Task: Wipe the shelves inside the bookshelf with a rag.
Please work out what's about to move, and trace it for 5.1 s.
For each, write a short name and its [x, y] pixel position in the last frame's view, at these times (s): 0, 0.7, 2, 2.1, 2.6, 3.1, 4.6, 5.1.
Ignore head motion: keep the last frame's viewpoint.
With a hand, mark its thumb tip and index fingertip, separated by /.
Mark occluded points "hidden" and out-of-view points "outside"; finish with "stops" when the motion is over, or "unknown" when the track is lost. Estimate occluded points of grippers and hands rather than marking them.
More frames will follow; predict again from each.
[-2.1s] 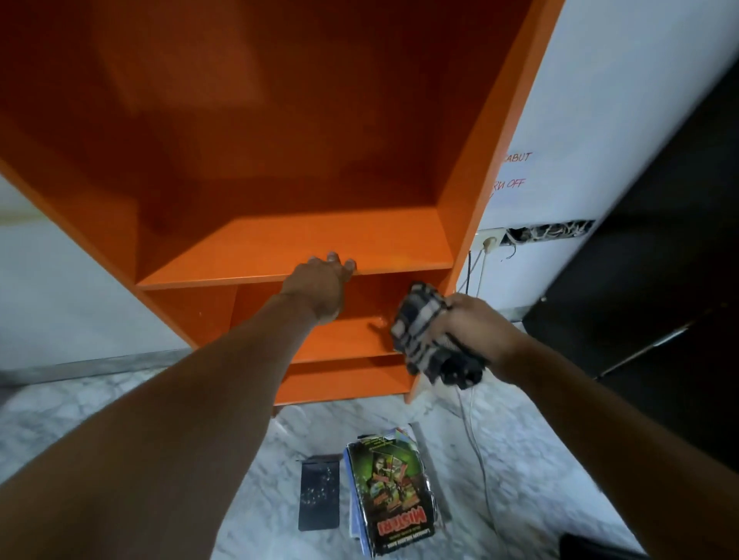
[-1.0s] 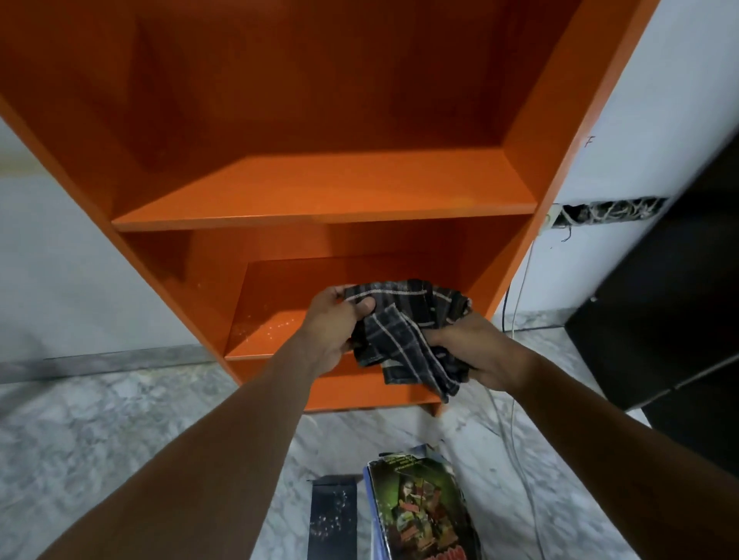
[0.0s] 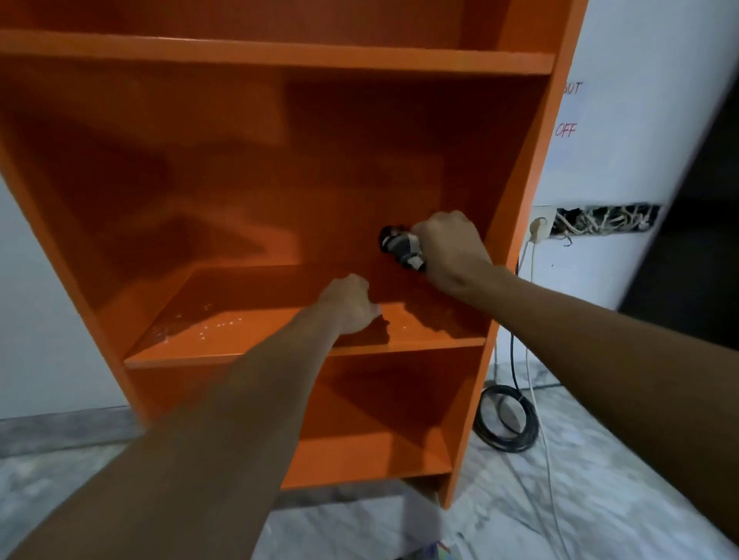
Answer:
black and white plaid rag: [403, 247] [430, 283] [392, 282] [347, 299] [392, 285] [243, 405] [152, 484] [147, 354]
left hand: [381, 308]/[368, 299] [366, 313]/[356, 308] [305, 314]/[308, 312] [288, 312]/[300, 316] [245, 320]/[234, 334] [225, 318]/[230, 332] [106, 312]/[129, 271] unknown
right hand: [426, 247]/[421, 250] [450, 287]/[438, 280] [376, 298]/[393, 287] [349, 314]/[348, 284] [385, 291]/[400, 307] [250, 401]/[236, 375] [167, 494]/[137, 490] [112, 426]/[121, 333]

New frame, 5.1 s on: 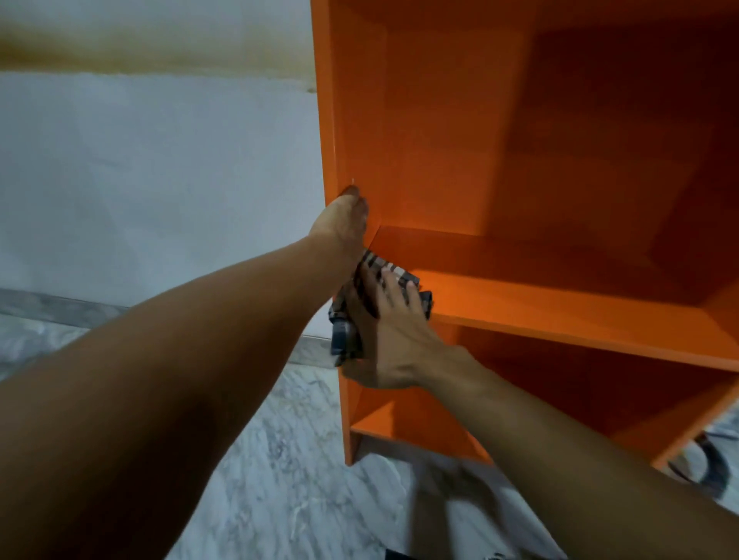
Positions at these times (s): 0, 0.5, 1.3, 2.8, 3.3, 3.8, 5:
black and white plaid rag: [372, 298] [431, 293] [665, 331] [584, 470] [566, 447] [542, 435] [554, 421]
right hand: [343, 354]/[351, 274] [430, 331]/[424, 282] [699, 374]/[703, 326] [618, 456]/[573, 464] [595, 456]/[608, 461] [554, 442]/[562, 429] [540, 436]/[558, 429]

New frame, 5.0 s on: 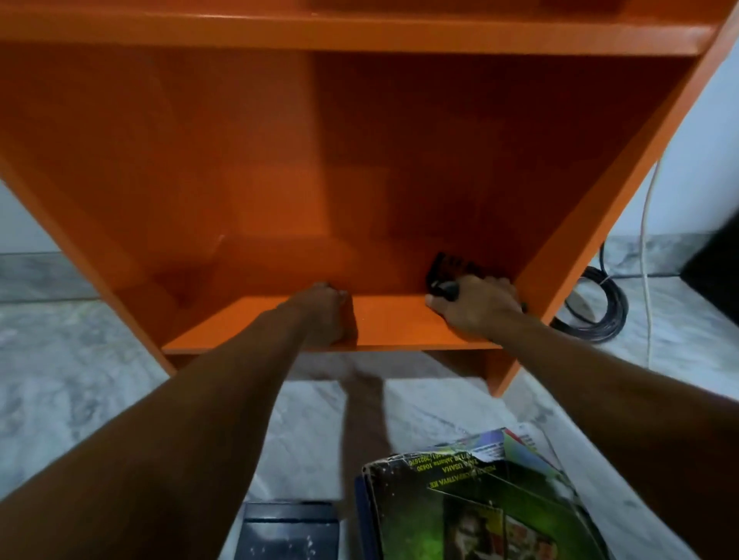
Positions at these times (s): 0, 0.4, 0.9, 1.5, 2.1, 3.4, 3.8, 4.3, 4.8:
black and white plaid rag: [447, 278] [301, 359] [301, 292] [207, 320] [175, 341] [471, 319] [449, 340] [484, 336] [512, 352]
left hand: [348, 318]/[343, 303] [277, 326]/[280, 310] [230, 296]/[243, 301] [158, 307]/[175, 271] [135, 300]/[154, 266] [380, 336]/[402, 297] [407, 346]/[405, 322] [445, 312]/[447, 311] [456, 334]/[464, 327]
right hand: [431, 299]/[454, 289] [309, 391]/[287, 371] [290, 314]/[299, 302] [213, 346]/[219, 326] [181, 368]/[185, 351] [482, 344]/[484, 317] [429, 326]/[440, 326] [503, 340]/[503, 341] [543, 305]/[518, 334]

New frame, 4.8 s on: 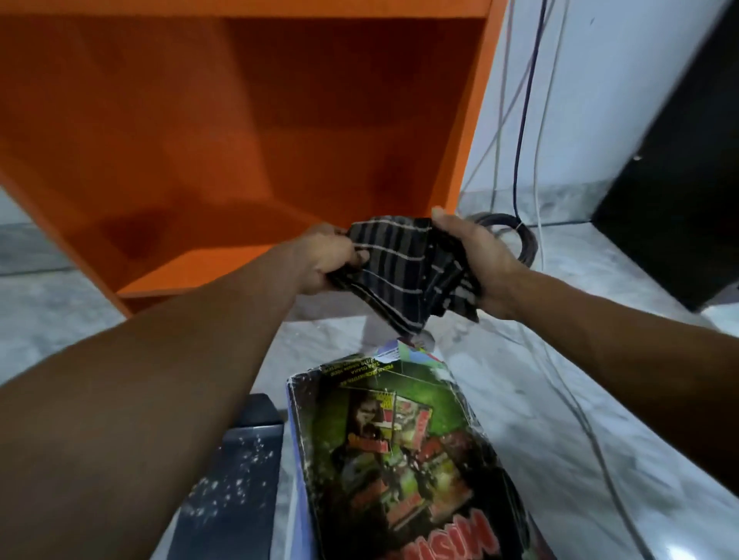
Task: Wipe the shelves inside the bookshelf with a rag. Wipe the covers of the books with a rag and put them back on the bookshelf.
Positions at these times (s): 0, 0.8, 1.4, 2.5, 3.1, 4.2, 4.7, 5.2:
black and white plaid rag: [406, 268] [361, 319] [387, 401] [325, 273] [431, 376] [350, 158] [249, 314] [311, 295]
Misteri magazine: [404, 462] [404, 462] [415, 480] [330, 366] [321, 362] [342, 346] [336, 326] [311, 285]
left hand: [365, 260]/[371, 253] [321, 321]/[333, 313] [328, 379]/[310, 384] [238, 206]/[283, 248] [233, 211]/[265, 246] [249, 153]/[298, 207] [180, 109]/[276, 186] [192, 97]/[237, 108]
right hand: [420, 225]/[410, 253] [365, 338]/[372, 331] [404, 434]/[382, 370] [339, 358]/[318, 278] [424, 384]/[424, 323] [342, 254]/[329, 168] [280, 377]/[239, 326] [268, 360]/[282, 246]

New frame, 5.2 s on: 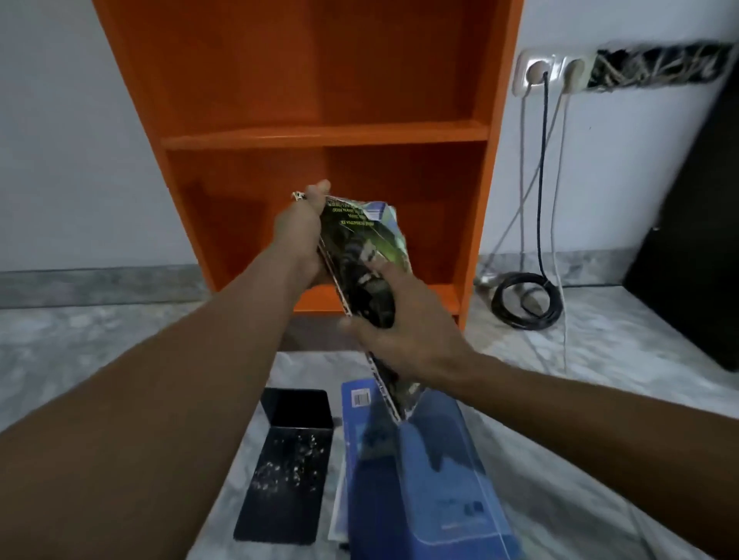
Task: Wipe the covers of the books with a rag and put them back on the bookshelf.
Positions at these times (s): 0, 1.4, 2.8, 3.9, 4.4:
black and white plaid rag: [372, 289] [472, 223] [314, 337] [379, 403] [395, 487]
Misteri magazine: [369, 294] [375, 299] [400, 242] [328, 263] [368, 252]
left hand: [320, 188]/[338, 193] [323, 226]/[323, 220] [338, 128]/[359, 169] [327, 142]/[350, 172] [311, 150]/[330, 175]
right hand: [347, 320]/[358, 262] [463, 242]/[473, 192] [354, 382]/[334, 353] [400, 416]/[386, 413] [394, 480]/[390, 432]

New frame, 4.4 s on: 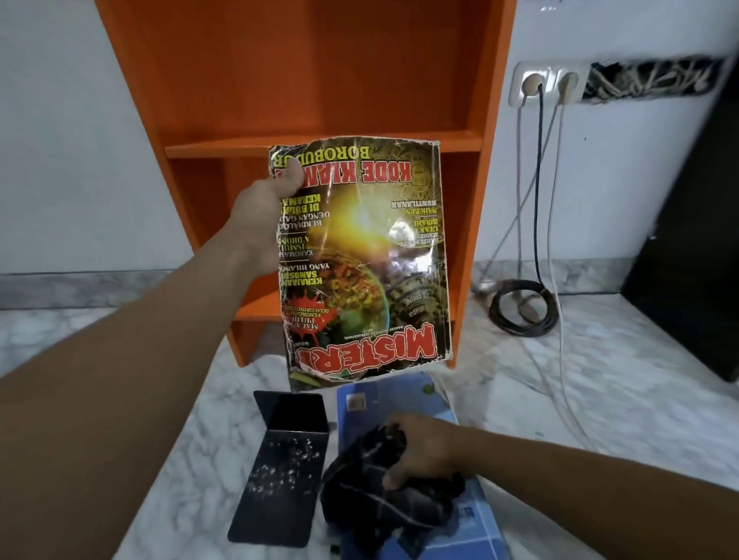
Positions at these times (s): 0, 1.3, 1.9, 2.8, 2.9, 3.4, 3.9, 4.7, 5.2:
black and white plaid rag: [383, 491] [384, 457] [384, 457] hidden hidden hidden hidden hidden hidden
Misteri magazine: [360, 260] [324, 252] [230, 169] [171, 43] [178, 47] [182, 43] [168, 31] [162, 36] [157, 19]
left hand: [305, 161]/[324, 185] [273, 255]/[280, 235] [159, 170]/[172, 166] [122, 104]/[116, 102] [128, 96]/[122, 96] [144, 85]/[142, 83] [148, 79]/[139, 76] [155, 76]/[136, 101] [131, 93]/[122, 119]
right hand: [384, 484]/[382, 437] [349, 164]/[331, 157] [276, 208]/[292, 206] [244, 65]/[254, 60] [246, 64]/[261, 54] [239, 56]/[254, 65] [193, 99]/[198, 96] [198, 109]/[195, 92] [215, 111]/[215, 101]

